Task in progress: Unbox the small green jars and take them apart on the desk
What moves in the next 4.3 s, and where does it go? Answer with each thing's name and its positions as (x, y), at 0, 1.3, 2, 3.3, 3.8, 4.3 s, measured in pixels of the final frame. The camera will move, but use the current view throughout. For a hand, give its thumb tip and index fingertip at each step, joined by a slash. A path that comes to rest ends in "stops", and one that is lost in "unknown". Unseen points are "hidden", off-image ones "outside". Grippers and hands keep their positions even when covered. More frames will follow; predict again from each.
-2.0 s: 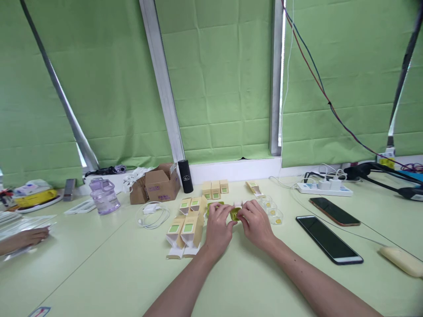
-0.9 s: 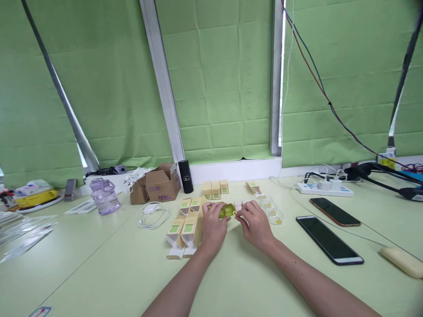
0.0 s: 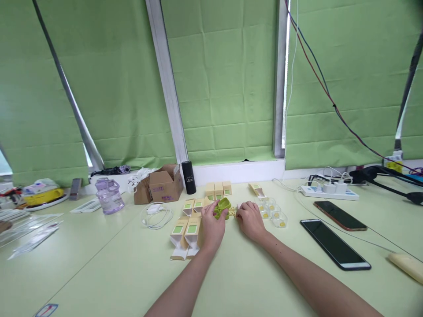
green jar lid: (223, 205) (224, 205) (227, 217) (227, 222) (231, 220) (231, 220)
left hand: (225, 208)/(219, 200) (221, 204)/(223, 208) (222, 222)/(226, 226) (220, 227)/(222, 223) (225, 218)/(226, 217) (228, 207)/(228, 202)
right hand: (241, 215)/(237, 218) (244, 237)/(241, 241) stops

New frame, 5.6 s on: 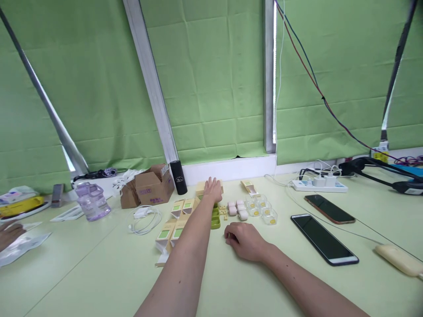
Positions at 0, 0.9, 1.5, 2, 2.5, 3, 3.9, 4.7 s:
small tan carton with green label: hidden (220, 188) (221, 208) (227, 228) (226, 229) (227, 230) (227, 232) (230, 225)
left hand: (219, 196)/(219, 183) (218, 190)/(222, 182) (219, 212)/(216, 203) (223, 226)/(221, 214) (215, 226)/(218, 214) (213, 225)/(219, 216) (221, 242)/(222, 221) (233, 236)/(226, 219)
right hand: (233, 241)/(228, 241) (232, 241)/(227, 241) (240, 222)/(238, 227) (239, 221)/(240, 225) (236, 229)/(238, 224) (238, 226)/(236, 219) (236, 222)/(236, 216) (241, 214)/(240, 208)

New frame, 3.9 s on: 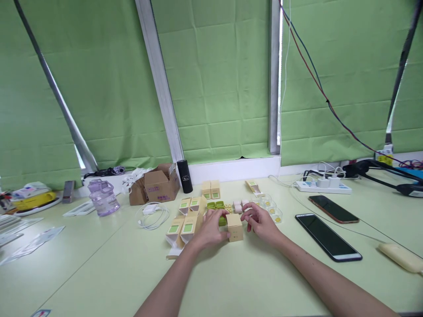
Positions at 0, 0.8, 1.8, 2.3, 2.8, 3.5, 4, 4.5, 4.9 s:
small tan carton with green label: (235, 226) (238, 220) (236, 213) (236, 214) (234, 214) stops
left hand: (229, 236)/(229, 216) (241, 231)/(233, 215) (232, 221)/(236, 215) (233, 222)/(236, 214) (229, 223)/(232, 209) (226, 221)/(232, 213) (227, 222)/(234, 206) (228, 223)/(231, 202) (227, 223)/(231, 203)
right hand: (244, 217)/(243, 212) (249, 210)/(247, 205) (241, 222)/(244, 205) (241, 221)/(245, 206) (244, 217)/(246, 208) (256, 205)/(255, 196) (253, 221)/(237, 217) (252, 218)/(238, 210) (251, 212)/(242, 205)

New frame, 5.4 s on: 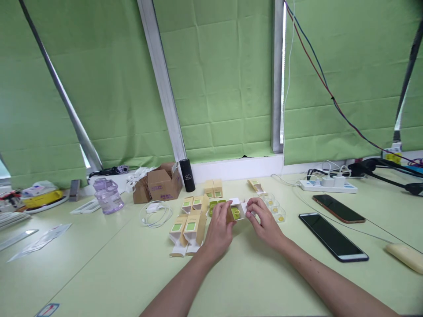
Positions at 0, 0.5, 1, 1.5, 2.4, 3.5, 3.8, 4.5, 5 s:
small tan carton with green label: (234, 211) (234, 213) (234, 214) (235, 215) (231, 211) (225, 206) stops
small clear jar with green lid: (235, 212) (236, 213) (238, 214) (240, 214) (248, 211) (252, 224) (254, 234) (246, 227) (245, 229)
left hand: (230, 221)/(233, 202) (230, 222)/(232, 201) (234, 223)/(236, 203) (236, 224)/(239, 205) (230, 219)/(231, 200) (218, 213)/(220, 196) (221, 212)/(218, 194) (221, 203)/(213, 194) (219, 204)/(217, 198)
right hand: (249, 213)/(248, 216) (247, 222)/(242, 212) (245, 217)/(242, 210) (245, 212)/(245, 215) (252, 203)/(253, 207) (248, 212)/(253, 215) (248, 226)/(254, 225) (247, 214)/(246, 216) (246, 220)/(245, 220)

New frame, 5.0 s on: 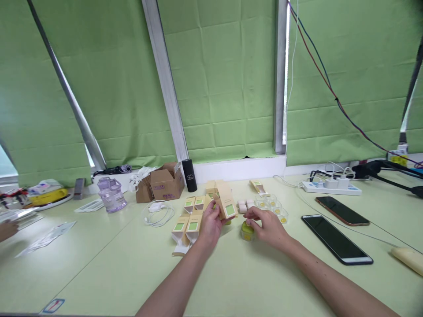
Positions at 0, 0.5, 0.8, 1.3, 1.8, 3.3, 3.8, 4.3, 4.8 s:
small tan carton with green label: (226, 205) (234, 211) (239, 212) (244, 205) stops
left hand: (222, 204)/(220, 198) (228, 206)/(228, 200) (230, 205)/(232, 201) (238, 215)/(236, 202) (239, 215)/(235, 203) (238, 221)/(234, 203) (238, 216)/(232, 203) (236, 213)/(235, 206) (235, 211)/(234, 205)
right hand: (249, 220)/(247, 220) (244, 216)/(241, 208) (245, 215)/(242, 213) (250, 206)/(244, 207) (248, 208)/(243, 206) (250, 208)/(246, 208) (253, 206)/(247, 205) (251, 206)/(245, 206) (250, 207)/(245, 208)

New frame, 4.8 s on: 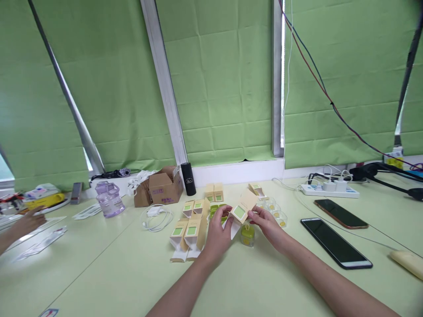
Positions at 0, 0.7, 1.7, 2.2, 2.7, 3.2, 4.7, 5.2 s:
small tan carton with green label: (242, 210) (239, 213) (239, 215) (241, 207) (251, 221) (251, 216) (244, 192) (244, 191)
left hand: (234, 216)/(233, 209) (235, 214)/(232, 211) (235, 217)/(235, 209) (235, 217)/(232, 216) (232, 222)/(242, 225) (233, 220)/(240, 220) (244, 189)/(238, 188) (249, 193)/(245, 195)
right hand: (248, 211)/(243, 212) (247, 214)/(243, 203) (247, 214)/(247, 222) (247, 213)/(245, 213) unknown

